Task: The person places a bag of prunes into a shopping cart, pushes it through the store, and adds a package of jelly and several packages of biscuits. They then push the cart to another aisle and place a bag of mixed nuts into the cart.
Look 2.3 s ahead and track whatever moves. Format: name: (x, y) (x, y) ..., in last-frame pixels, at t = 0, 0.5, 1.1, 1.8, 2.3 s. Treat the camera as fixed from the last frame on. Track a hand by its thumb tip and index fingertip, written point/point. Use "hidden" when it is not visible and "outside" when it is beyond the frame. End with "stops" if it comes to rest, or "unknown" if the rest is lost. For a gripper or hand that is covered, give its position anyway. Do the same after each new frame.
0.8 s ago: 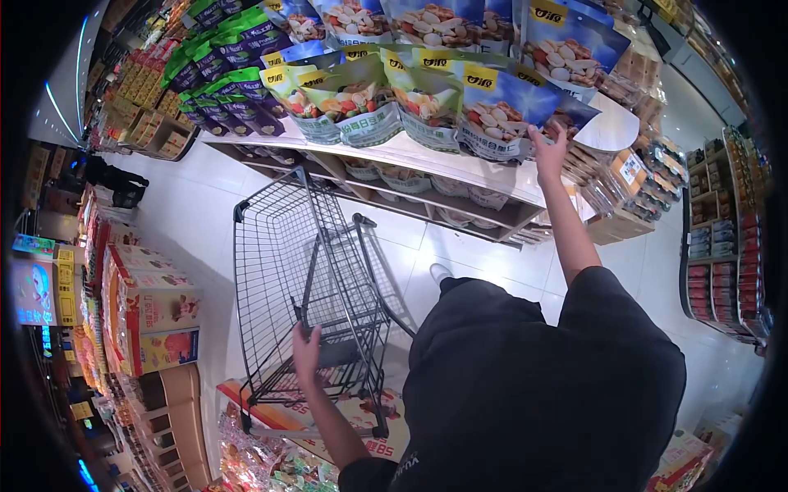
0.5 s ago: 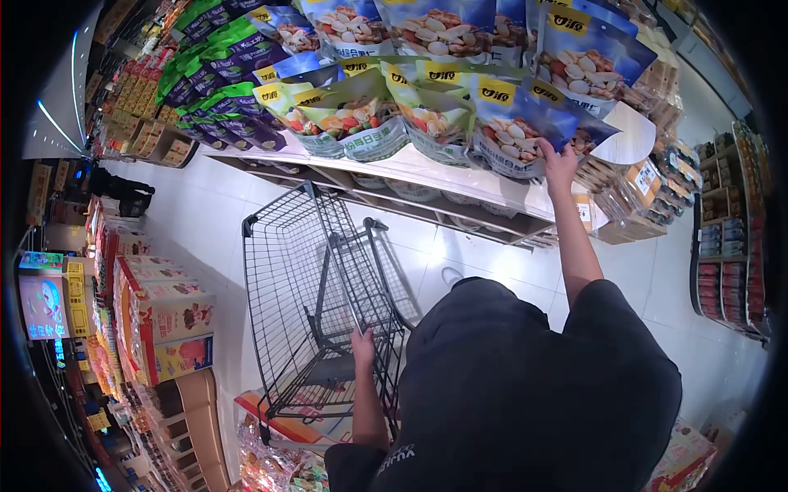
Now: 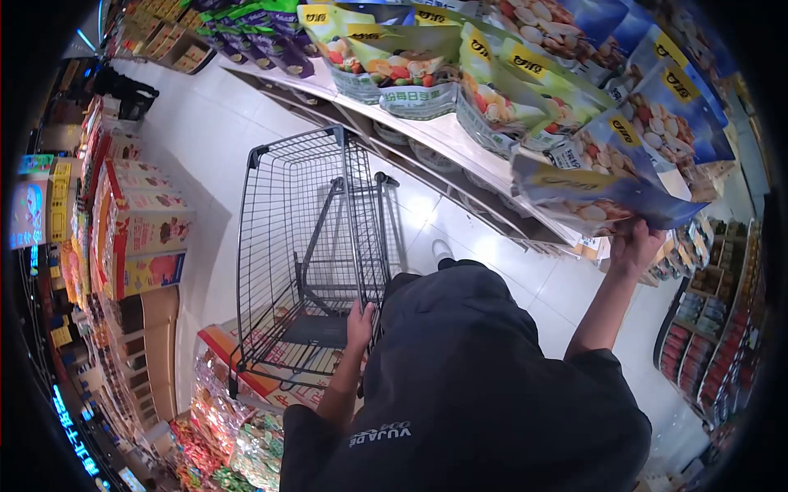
blue bag of mixed nuts: (597, 200) (299, 284) (346, 285) (353, 286) (354, 282)
black wire shopping cart: (314, 252) (297, 271) stops
left hand: (369, 304)/(365, 299) (262, 331)/(253, 309) (344, 305)/(345, 303) (366, 309)/(363, 298) (338, 292)/(339, 286)
right hand: (636, 220)/(645, 199) (323, 259)/(325, 254) (309, 428)/(314, 413) (314, 485)/(321, 476) outside/(309, 490)

